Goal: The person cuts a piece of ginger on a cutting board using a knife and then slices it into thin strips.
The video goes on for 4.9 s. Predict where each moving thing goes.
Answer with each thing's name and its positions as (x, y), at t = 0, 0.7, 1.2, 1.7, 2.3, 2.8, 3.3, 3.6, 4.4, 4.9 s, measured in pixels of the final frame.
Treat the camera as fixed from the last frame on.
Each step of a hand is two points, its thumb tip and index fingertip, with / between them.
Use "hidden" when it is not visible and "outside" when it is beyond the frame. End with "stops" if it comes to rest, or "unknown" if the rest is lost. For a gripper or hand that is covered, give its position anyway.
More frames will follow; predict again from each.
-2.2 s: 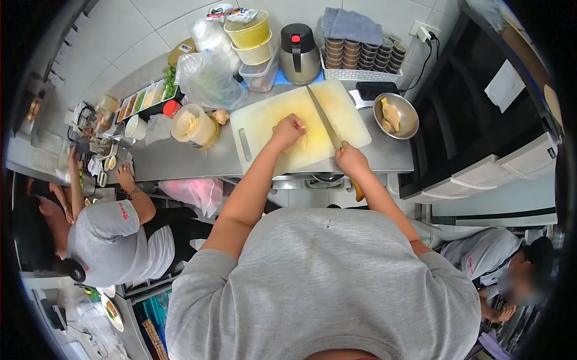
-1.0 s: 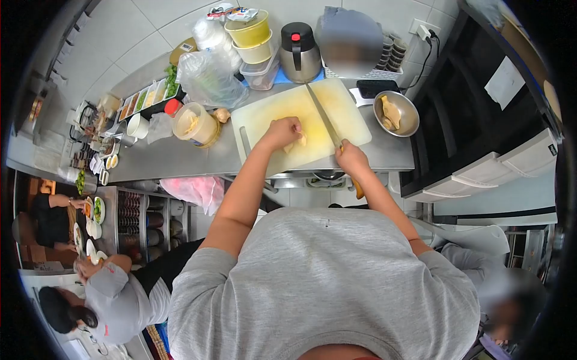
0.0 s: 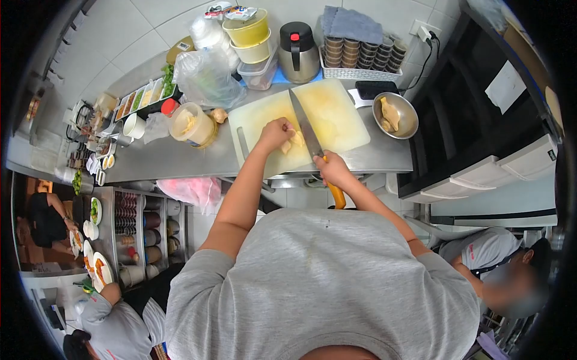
large knife with orange handle: (315, 147) (310, 147) (317, 144) (320, 144) (323, 141) (342, 135) (336, 137) (331, 140) (313, 140) (312, 143)
right hand: (314, 157)/(318, 162) (311, 159)/(315, 165) (315, 154)/(319, 160) (318, 155)/(319, 159) (320, 155)/(323, 161) (343, 151)/(348, 158) (335, 151)/(336, 156) (332, 155)/(337, 161) (320, 156)/(329, 156) (319, 159)/(327, 156)

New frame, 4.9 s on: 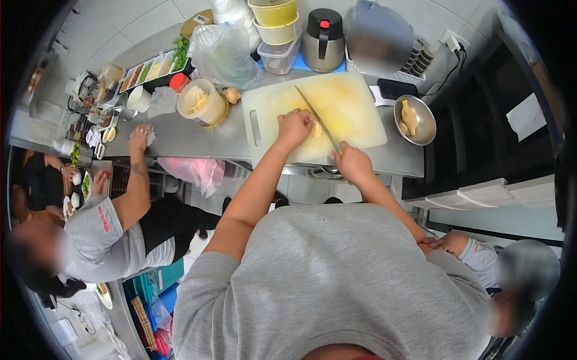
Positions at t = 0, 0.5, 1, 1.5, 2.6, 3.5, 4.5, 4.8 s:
large knife with orange handle: (330, 137) (339, 146) (335, 142) (331, 140) (327, 133) (323, 130) (325, 134) (321, 131)
right hand: (335, 154)/(343, 152) (345, 164)/(349, 163) (341, 160)/(347, 160) (339, 158)/(344, 158) (335, 145)/(338, 148) (332, 142)/(335, 146) stops

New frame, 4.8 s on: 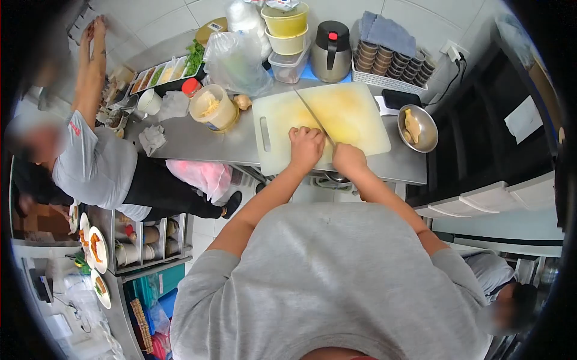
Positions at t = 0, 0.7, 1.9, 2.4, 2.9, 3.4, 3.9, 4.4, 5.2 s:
right hand: (337, 152)/(339, 155) (337, 153)/(340, 155) (334, 149)/(337, 154) (331, 150)/(335, 154) (329, 152)/(335, 156) (330, 150)/(333, 154) (330, 152)/(333, 155) (329, 152)/(331, 155) (325, 151)/(329, 155)

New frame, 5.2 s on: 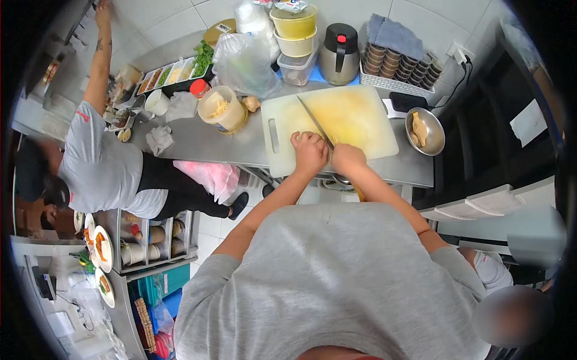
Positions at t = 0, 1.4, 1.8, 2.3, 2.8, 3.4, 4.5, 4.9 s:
large knife with orange handle: (329, 142) (363, 142) (344, 146) (333, 151) (371, 152) (360, 152) (355, 149) (351, 146)
bunch of ginger slices: hidden (333, 142) (339, 139) (340, 144) (340, 149) (353, 155) hidden hidden
left hand: (325, 144)/(322, 144) (321, 139)/(325, 131) (324, 132)/(333, 125) (322, 149)/(333, 145) (334, 149)/(338, 142) (350, 153)/(348, 152) stops
right hand: (334, 154)/(338, 157) (362, 147)/(363, 154) (355, 165)/(362, 155) (344, 169)/(350, 158) (378, 166)/(383, 164) (366, 165)/(371, 162) (360, 162)/(362, 160) (356, 161)/(360, 159)

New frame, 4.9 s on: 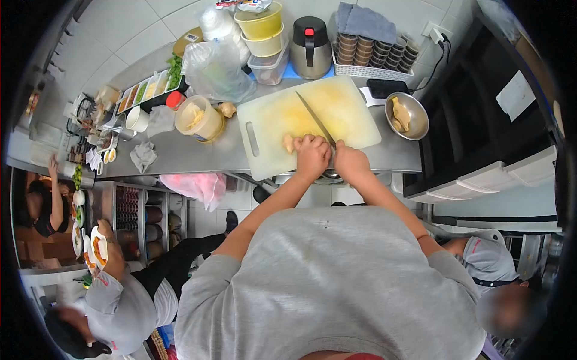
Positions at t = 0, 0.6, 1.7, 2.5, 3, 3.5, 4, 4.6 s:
large knife with orange handle: (331, 140) (351, 134) (374, 154) (348, 180) (302, 146) (241, 115) (334, 126) (322, 140)
peeled ginger chunk: (288, 143) (288, 143) (288, 143) (288, 143) (288, 143) (288, 143) (288, 143) (308, 132)
bunch of ginger slices: hidden (312, 138) (312, 138) (303, 141) (241, 113) (191, 121) (198, 118) (198, 118)
left hand: (329, 150)/(327, 148) (306, 132)/(302, 125) (295, 142)/(297, 132) (298, 142)/(295, 142) (216, 137)/(209, 128) (190, 135)/(176, 123) (248, 136)/(240, 120) (307, 129)/(302, 122)
right hand: (338, 155)/(341, 153) (353, 142)/(354, 145) (380, 165)/(381, 169) (354, 186)/(354, 190) (307, 149)/(314, 154) (256, 123)/(239, 111) (341, 137)/(343, 130) (328, 152)/(332, 149)

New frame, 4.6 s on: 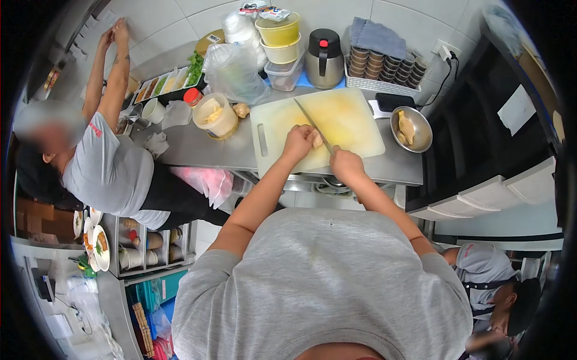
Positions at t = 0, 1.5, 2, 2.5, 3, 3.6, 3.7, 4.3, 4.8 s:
right hand: (332, 158)/(337, 155) (333, 146)/(334, 147) (330, 147)/(331, 148) (331, 146)/(332, 145) (329, 147)/(331, 147) (333, 147)/(333, 146) (333, 147)/(333, 146) (329, 143)/(330, 143) (329, 147)/(329, 147)

